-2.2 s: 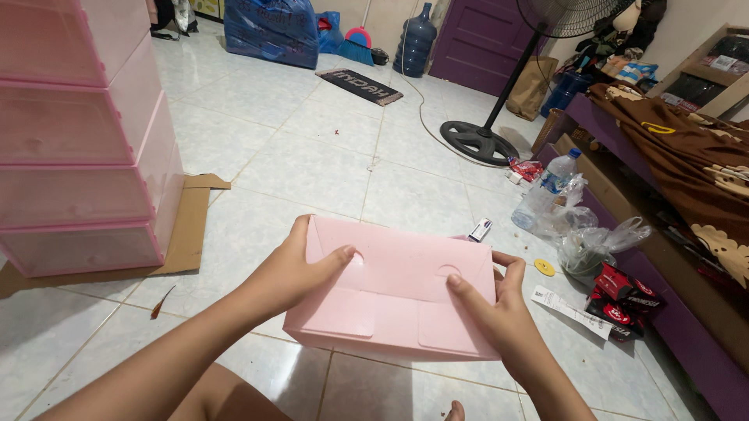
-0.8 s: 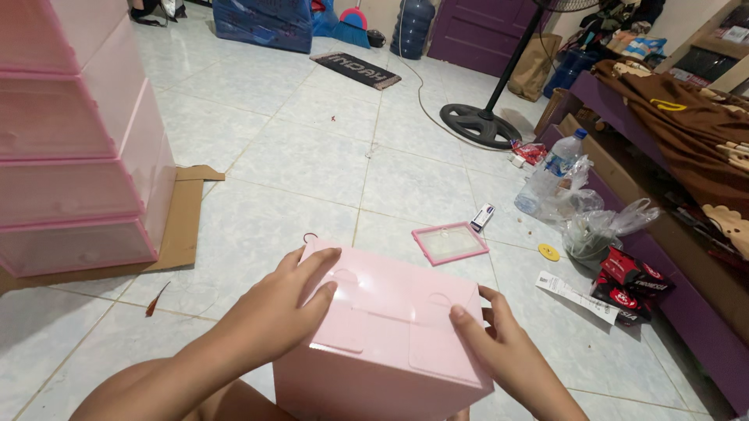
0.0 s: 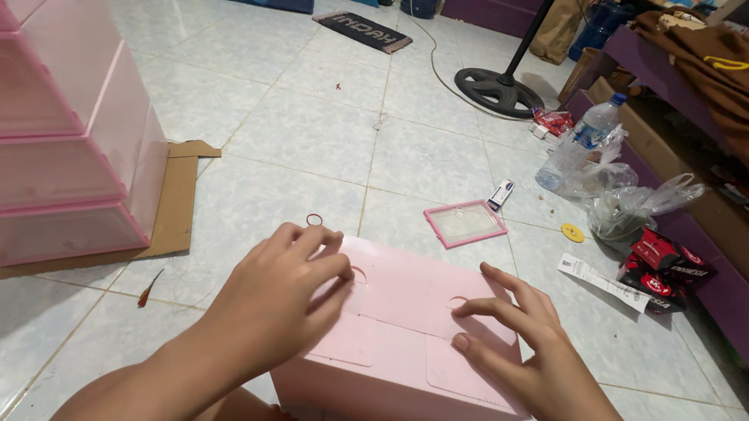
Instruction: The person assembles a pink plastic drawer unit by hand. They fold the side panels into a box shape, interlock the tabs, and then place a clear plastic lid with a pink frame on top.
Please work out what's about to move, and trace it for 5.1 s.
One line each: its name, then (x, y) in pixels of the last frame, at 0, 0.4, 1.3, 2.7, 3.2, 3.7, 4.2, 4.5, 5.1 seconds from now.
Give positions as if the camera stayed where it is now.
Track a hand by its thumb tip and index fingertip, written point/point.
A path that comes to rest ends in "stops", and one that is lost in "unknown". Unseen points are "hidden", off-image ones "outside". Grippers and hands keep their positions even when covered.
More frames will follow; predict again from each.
pink plastic folding box: (400, 333) (397, 330) (433, 302) (470, 156) (437, 269) (408, 311) (406, 317) (405, 318) (398, 292)
left hand: (344, 292)/(338, 279) (322, 267)/(318, 259) (364, 300)/(330, 205) (333, 257)/(323, 175) (351, 254)/(328, 184) (356, 321)/(317, 236) (348, 270)/(312, 258) (350, 276)/(309, 258) (324, 280)/(315, 235)
right hand: (457, 345)/(463, 317) (471, 339)/(546, 271) (497, 329)/(572, 250) (523, 279)/(537, 248) (534, 283)/(558, 230) (450, 335)/(506, 264) (474, 296)/(508, 276) (472, 301)/(506, 274) (478, 332)/(514, 263)

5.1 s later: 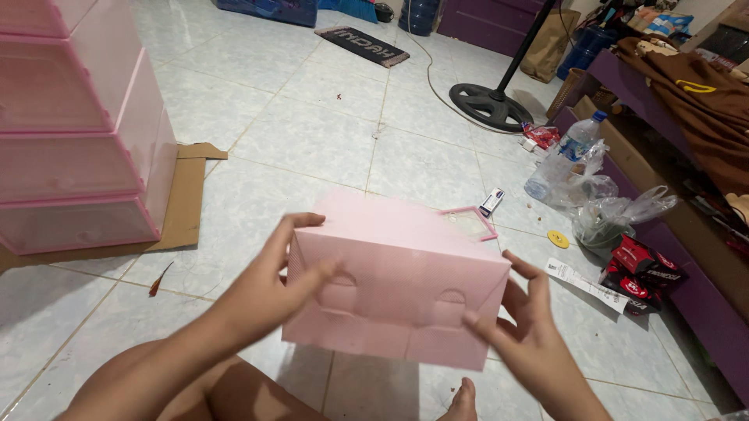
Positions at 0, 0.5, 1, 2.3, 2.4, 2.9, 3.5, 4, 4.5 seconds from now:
pink plastic folding box: (398, 278) (400, 184) (398, 226) (415, 279) (414, 279) (426, 194) (483, 179) (464, 198) (435, 243)
left hand: (332, 265)/(322, 226) (300, 167)/(278, 146) (346, 205)/(322, 141) (331, 193)/(323, 218) (327, 195)/(321, 215) (304, 236)/(319, 188) (359, 247)/(347, 192) (349, 255)/(354, 172) (328, 210)/(331, 229)
right hand: (469, 315)/(502, 256) (508, 243)/(528, 207) (472, 308)/(537, 217) (470, 354)/(551, 257) (476, 355)/(552, 260) (545, 287)/(516, 273) (524, 289)/(524, 262) (516, 301)/(527, 260) (584, 290)/(507, 260)

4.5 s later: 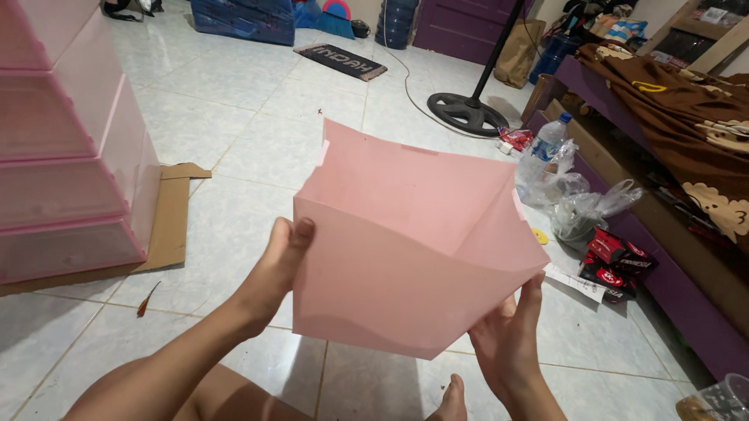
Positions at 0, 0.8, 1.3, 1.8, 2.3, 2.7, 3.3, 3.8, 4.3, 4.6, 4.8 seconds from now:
pink plastic folding box: (410, 246) (386, 287) (389, 287) (379, 283) (373, 283) (373, 282) (374, 287) (375, 287) (353, 272) (358, 282) (357, 276)
left hand: (306, 220)/(313, 239) (370, 326)/(373, 274) (351, 292)/(356, 280) (337, 278)/(343, 282) (327, 287)/(334, 291) (322, 293)/(333, 295) (326, 300)/(334, 304) (339, 314)/(336, 301) (330, 313)/(331, 302) (315, 340)/(322, 326) (325, 329)/(336, 305)
right hand: (546, 279)/(480, 259) (435, 280)/(446, 254) (416, 282)/(413, 254) (401, 303)/(411, 286) (392, 298)/(401, 281) (394, 303)/(400, 275) (406, 316)/(402, 288) (409, 327)/(438, 269) (425, 325)/(435, 293) (409, 346)/(440, 295) (406, 334)/(424, 299)

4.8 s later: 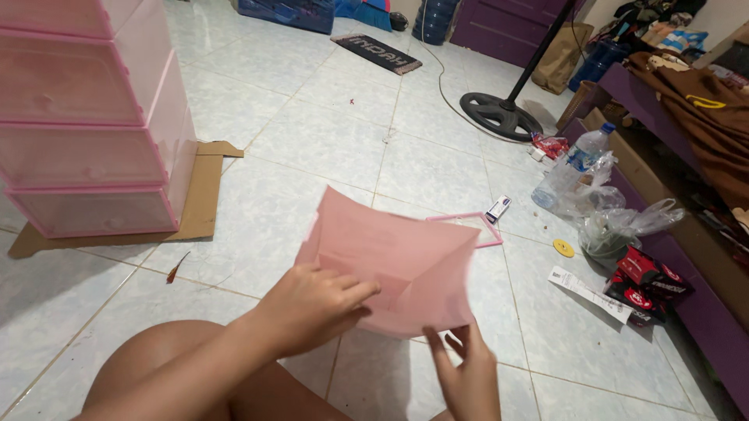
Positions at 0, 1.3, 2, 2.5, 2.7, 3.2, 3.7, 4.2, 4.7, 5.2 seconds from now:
pink plastic folding box: (389, 267) (387, 298) (424, 255) (413, 234) (415, 236) (417, 236) (408, 235) (394, 229) (408, 239) (405, 232)
left hand: (354, 315)/(367, 292) (396, 233)/(406, 204) (359, 234)/(363, 207) (370, 252)/(379, 228) (366, 251)/(385, 232) (377, 261)/(393, 243) (368, 254)/(382, 241) (367, 252)/(387, 237) (386, 268)/(399, 253) (369, 250)/(374, 237)
right hand: (431, 330)/(453, 297) (442, 315)/(464, 271) (452, 271)/(453, 251) (434, 266)/(434, 251) (430, 267)/(433, 247) (421, 270)/(415, 249) (419, 268)/(418, 250) (423, 268)/(423, 251) (412, 271)/(407, 255) (440, 268)/(440, 252)

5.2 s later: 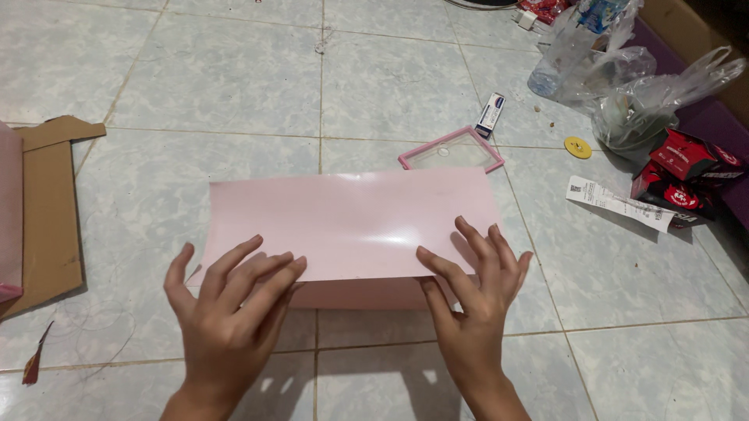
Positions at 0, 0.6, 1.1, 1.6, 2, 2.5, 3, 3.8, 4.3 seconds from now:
pink plastic folding box: (351, 237) (349, 225) (336, 242) (303, 282) (353, 220) (369, 216) (372, 235) (330, 226) (392, 208)
left hand: (296, 287)/(298, 264) (251, 263)/(259, 237) (198, 241)/(170, 201) (152, 231)/(105, 202) (202, 243)/(132, 201) (337, 317)/(312, 239) (321, 328)/(295, 246) (267, 269)/(166, 223) (299, 263)/(258, 224)
right hand: (421, 281)/(417, 258) (456, 260)/(454, 237) (479, 265)/(505, 229) (456, 273)/(448, 274) (518, 251)/(500, 256) (436, 279)/(437, 295) (422, 280)/(440, 251) (457, 284)/(434, 262) (450, 283)/(488, 233)

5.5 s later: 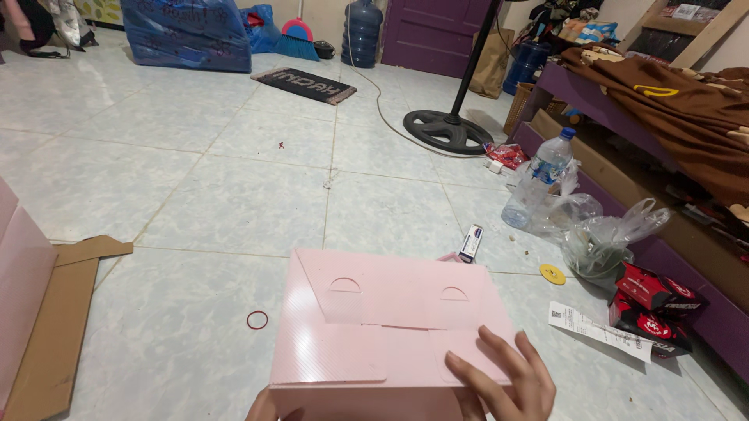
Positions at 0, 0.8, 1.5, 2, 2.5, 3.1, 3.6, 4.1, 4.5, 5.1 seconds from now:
pink plastic folding box: (392, 333) (269, 358) (307, 357) (324, 352) (335, 355) (344, 356) (359, 357) (331, 350) (325, 356) (312, 348)
left hand: (313, 406)/(299, 360) (304, 417)/(315, 390) (270, 398)/(277, 367) (266, 394)/(273, 369) (289, 410)/(305, 380) (289, 405)/(292, 381) (304, 414)/(308, 388) (261, 392)/(274, 360) (271, 394)/(283, 353) (273, 401)/(292, 365)
right hand: (452, 378)/(454, 358) (410, 391)/(410, 372) (445, 384)/(436, 360) (413, 374)/(400, 340) (382, 391)/(368, 363) (365, 400)/(349, 375) (349, 406)/(340, 372) (402, 388)/(407, 344) (416, 385)/(413, 342) (373, 402)/(361, 366)

